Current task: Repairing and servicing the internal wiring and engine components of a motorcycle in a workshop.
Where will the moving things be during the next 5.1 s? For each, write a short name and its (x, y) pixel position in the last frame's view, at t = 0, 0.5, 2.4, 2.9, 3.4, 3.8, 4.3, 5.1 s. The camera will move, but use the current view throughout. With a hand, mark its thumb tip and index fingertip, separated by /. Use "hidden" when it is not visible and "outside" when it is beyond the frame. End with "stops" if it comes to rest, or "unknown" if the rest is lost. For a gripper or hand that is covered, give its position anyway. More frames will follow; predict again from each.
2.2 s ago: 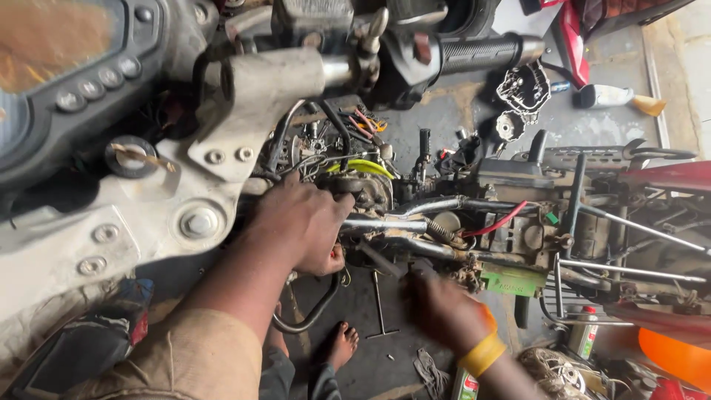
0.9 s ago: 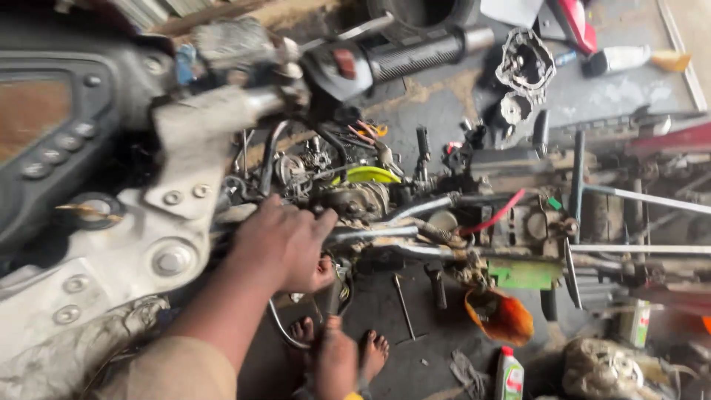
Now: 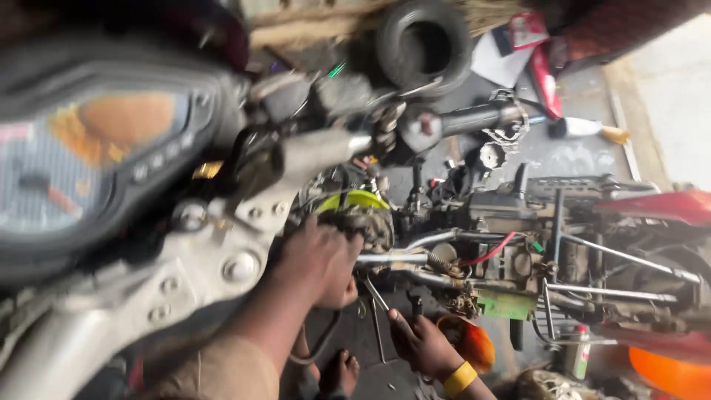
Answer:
left hand: (350, 286)/(355, 230) (350, 282)/(355, 230) (332, 274)/(334, 238) (352, 266)/(358, 245) (351, 250)/(343, 226) (346, 260)/(344, 240) (344, 281)/(345, 236) (344, 272)/(345, 241)
right hand: (393, 331)/(396, 312) (400, 299)/(411, 307) unknown

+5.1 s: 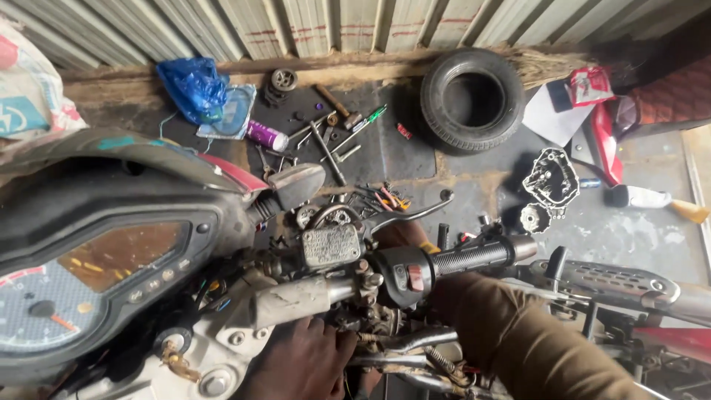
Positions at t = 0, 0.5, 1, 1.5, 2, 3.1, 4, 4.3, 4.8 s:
metal spanner: hidden hidden (397, 312) (385, 304) hidden hidden hidden hidden hidden
left hand: (335, 370)/(344, 332) (336, 388)/(347, 329) (337, 376)/(345, 326) (334, 380)/(340, 329) (335, 389)/(343, 331) (339, 392)/(343, 332) (344, 382)/(340, 331) (335, 380)/(339, 330) (332, 377)/(341, 325)
right hand: (389, 273)/(384, 256) (387, 260)/(387, 253) (450, 275)/(433, 290) (446, 277)/(436, 290) (374, 200)/(372, 199) (303, 200)/(297, 197) (359, 214)/(357, 211) (385, 245)/(382, 239) (398, 279)/(408, 268)

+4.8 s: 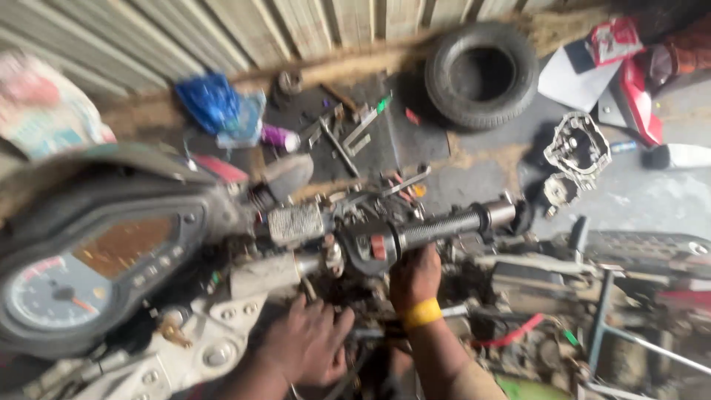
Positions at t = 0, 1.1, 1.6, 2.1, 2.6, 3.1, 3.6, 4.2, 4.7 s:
metal spanner: hidden hidden (378, 265) hidden hidden hidden (350, 264) (353, 264) hidden
left hand: (339, 361)/(344, 311) (342, 369)/(348, 318) (340, 366)/(339, 318) (338, 362)/(345, 311) (334, 362)/(342, 316) (333, 363)/(337, 322) (339, 363)/(347, 315) (335, 366)/(341, 316) (310, 330)/(323, 301)
right hand: (400, 265)/(409, 254) (394, 204)/(395, 200) (399, 194)/(399, 203) (410, 228)/(417, 230) (422, 197)/(416, 211) (374, 195)/(374, 203) (363, 206)/(358, 196) (369, 204)/(362, 213) (393, 214)/(379, 224)

